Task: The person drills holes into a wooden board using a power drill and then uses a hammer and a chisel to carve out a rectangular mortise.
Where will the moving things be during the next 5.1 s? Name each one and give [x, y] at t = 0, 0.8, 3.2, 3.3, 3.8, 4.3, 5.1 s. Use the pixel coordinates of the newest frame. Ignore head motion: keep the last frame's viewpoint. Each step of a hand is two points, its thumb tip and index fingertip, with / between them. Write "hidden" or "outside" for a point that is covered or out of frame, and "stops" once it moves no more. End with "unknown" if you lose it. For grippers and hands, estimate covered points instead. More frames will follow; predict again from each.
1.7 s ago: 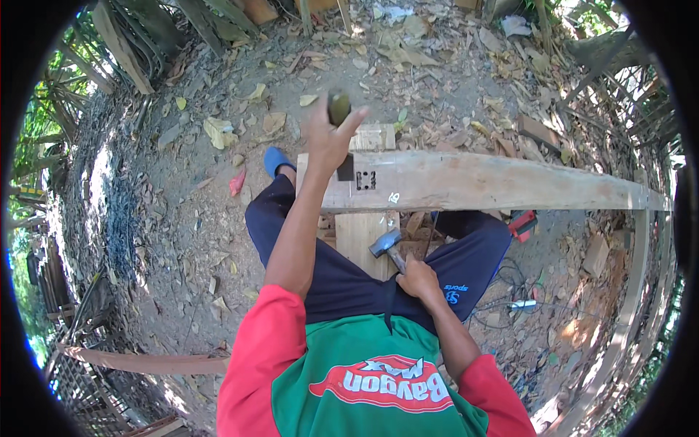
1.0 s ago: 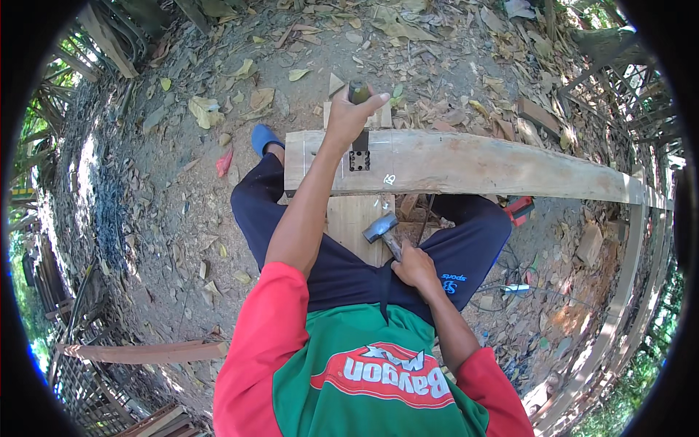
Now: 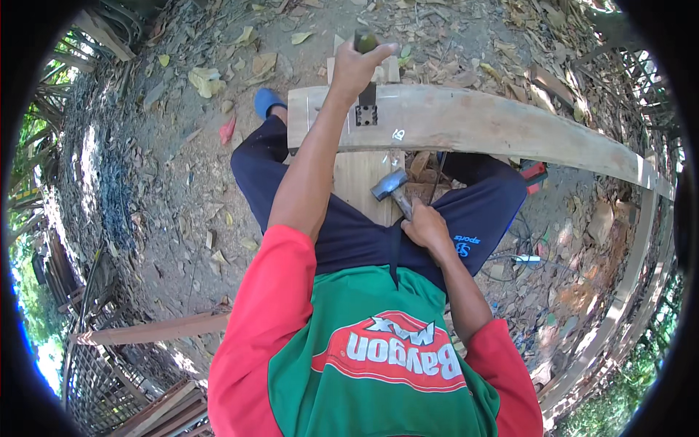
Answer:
wide chisel with olive-green handle: [366, 70] [366, 69] [376, 86] [375, 86] [372, 84] [363, 88] [295, 94]
small sledge hammer with wooden handle: hidden [405, 203] hidden [441, 33] [410, 185] [399, 200] [404, 198]
left hand: [392, 47]/[379, 53] [391, 43]/[380, 48] [404, 73]/[393, 68] [401, 68]/[395, 63] [400, 76]/[387, 70] [203, 95]/[195, 78] [287, 66]/[283, 69]

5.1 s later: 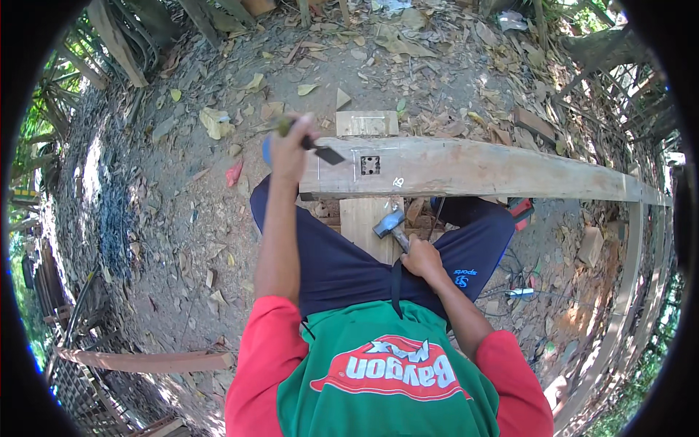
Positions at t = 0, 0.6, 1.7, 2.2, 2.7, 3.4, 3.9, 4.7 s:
wide chisel with olive-green handle: [310, 143] [351, 143] [379, 145] [375, 144] [375, 149] [367, 139] [367, 130] [353, 115]
small sledge hammer with wooden handle: [402, 240] [400, 240] hidden [500, 99] [627, 49] [409, 249] stops
left hand: [305, 117]/[301, 120] [361, 117]/[355, 122] [409, 136]/[394, 136] [400, 137]/[393, 127] [402, 141]/[394, 137] [389, 118]/[381, 128] [386, 99]/[379, 112] [374, 80]/[364, 93]

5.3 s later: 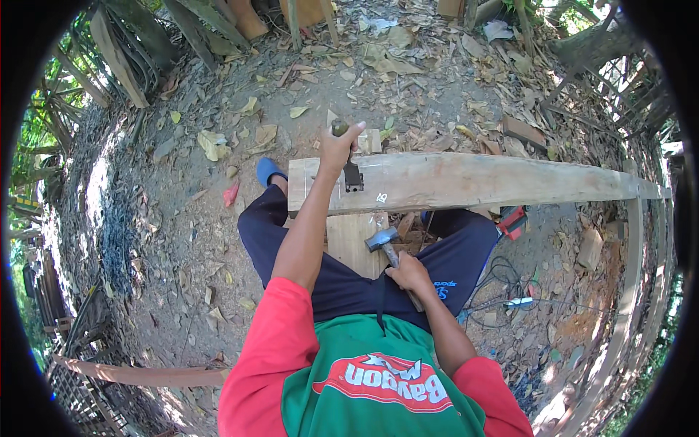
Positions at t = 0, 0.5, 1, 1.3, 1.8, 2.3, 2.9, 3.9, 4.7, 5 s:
wide chisel with olive-green handle: [347, 155] [351, 208] [323, 166] [342, 163] [315, 158] [344, 150] [339, 158] [358, 152] [324, 149] [323, 154]
small sledge hammer with wooden handle: [393, 259] [395, 258] [394, 257] [394, 258] [392, 261] [394, 259] [404, 247] [407, 239] [391, 264] [391, 258]
left hand: [362, 126]/[354, 138] [374, 227]/[364, 219] [345, 160]/[337, 158] [358, 167]/[341, 164] [324, 117]/[319, 127] [340, 121]/[334, 128] [349, 132]/[339, 138] [377, 131]/[368, 138] [348, 112]/[335, 124] [333, 111]/[325, 128]
right hand: [389, 271]/[400, 264] [390, 267]/[401, 261] [390, 267]/[400, 262] [388, 270]/[399, 264] [387, 271]/[399, 264] [388, 270]/[400, 265] [394, 259]/[400, 257] [399, 251]/[401, 252] [387, 273]/[399, 265] [387, 269]/[397, 263]

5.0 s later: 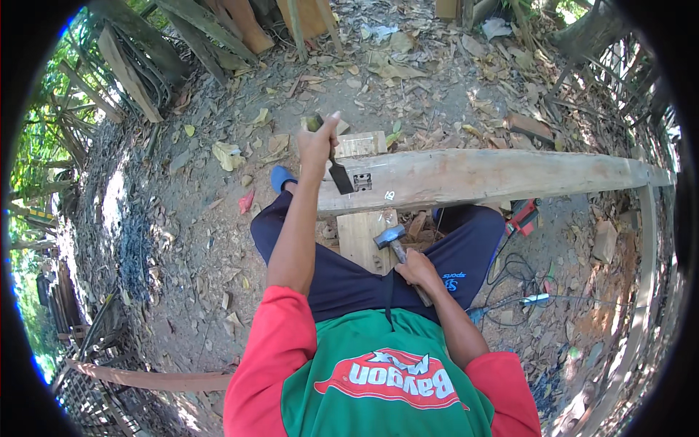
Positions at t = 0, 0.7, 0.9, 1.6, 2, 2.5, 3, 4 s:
wide chisel with olive-green handle: [330, 156] [355, 148] [356, 148] [358, 160] [360, 174] [358, 154] [359, 143] [325, 194]
small sledge hammer with wooden handle: [402, 257] [403, 258] [404, 259] [425, 146] [377, 168] [484, 30] [421, 213] [402, 252]
left hand: [337, 115]/[331, 132] [370, 123]/[361, 133] [373, 124]/[363, 134] [378, 141]/[368, 147] [372, 149]/[370, 140] [377, 134]/[367, 141] [376, 116]/[368, 122] [356, 183]/[353, 175]
right hand: [398, 267]/[409, 262] [399, 270]/[409, 264] [400, 269]/[410, 264] [405, 176]/[414, 156] [386, 184]/[395, 175] [424, 35]/[435, 38] [412, 223]/[416, 223] [399, 263]/[410, 254]

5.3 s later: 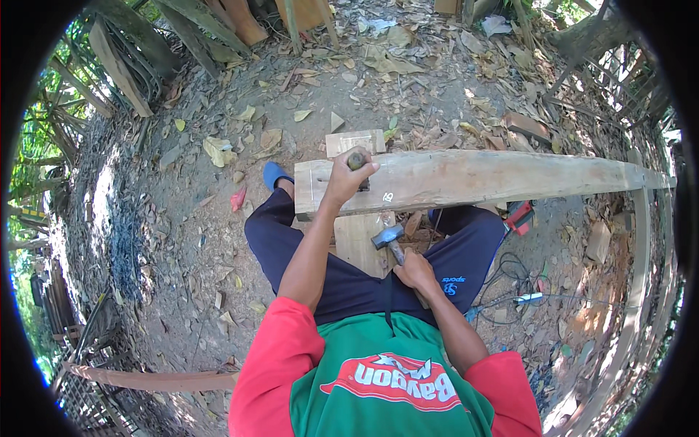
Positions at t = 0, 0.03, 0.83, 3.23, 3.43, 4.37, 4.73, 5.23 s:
wide chisel with olive-green handle: [359, 169] [359, 171] [353, 174] [364, 173] [367, 168] [363, 175] [356, 160] [341, 174]
small sledge hammer with wooden handle: [400, 257] [400, 257] [401, 256] [601, 28] [393, 175] [420, 235] [406, 267] [403, 264]
left hand: [376, 162]/[367, 166] [374, 164]/[366, 167] [367, 168]/[361, 170] [383, 165]/[376, 166] [387, 160]/[382, 151] [383, 167]/[372, 170] [376, 139]/[368, 150] [353, 162]/[346, 167]
right hand: [398, 268]/[408, 259] [398, 268]/[408, 259] [400, 267]/[409, 258] [468, 87]/[472, 96] [416, 175]/[425, 173] [412, 249]/[417, 249] [401, 278]/[413, 270] [400, 274]/[409, 267]

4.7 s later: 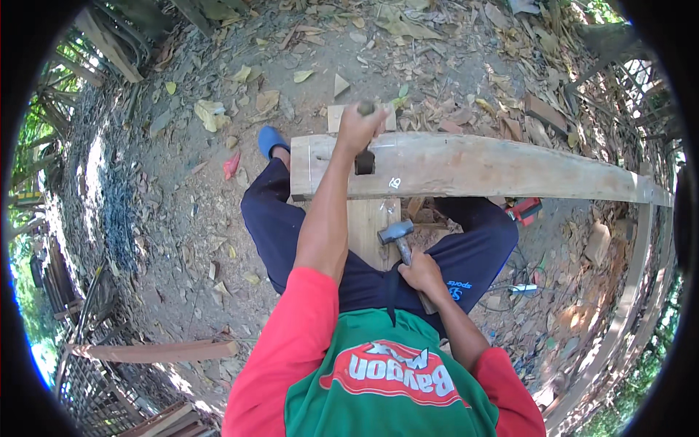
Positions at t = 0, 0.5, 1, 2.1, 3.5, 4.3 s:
wide chisel with olive-green handle: [365, 138] [347, 155] [387, 172] [349, 144] [372, 147] [374, 148]
small sledge hammer with wooden handle: [407, 255] [405, 251] [409, 254] [407, 257] [412, 248] [487, 218]
left hand: [390, 116]/[380, 127] [362, 143]/[353, 147] [405, 159]/[393, 163] [361, 119]/[353, 128] [404, 147]/[389, 142] [401, 153]/[386, 149]
right hand: [401, 266]/[414, 258] [401, 262]/[410, 253] [401, 262]/[412, 254] [401, 267]/[412, 260] [405, 258]/[412, 258] [461, 228]/[471, 220]

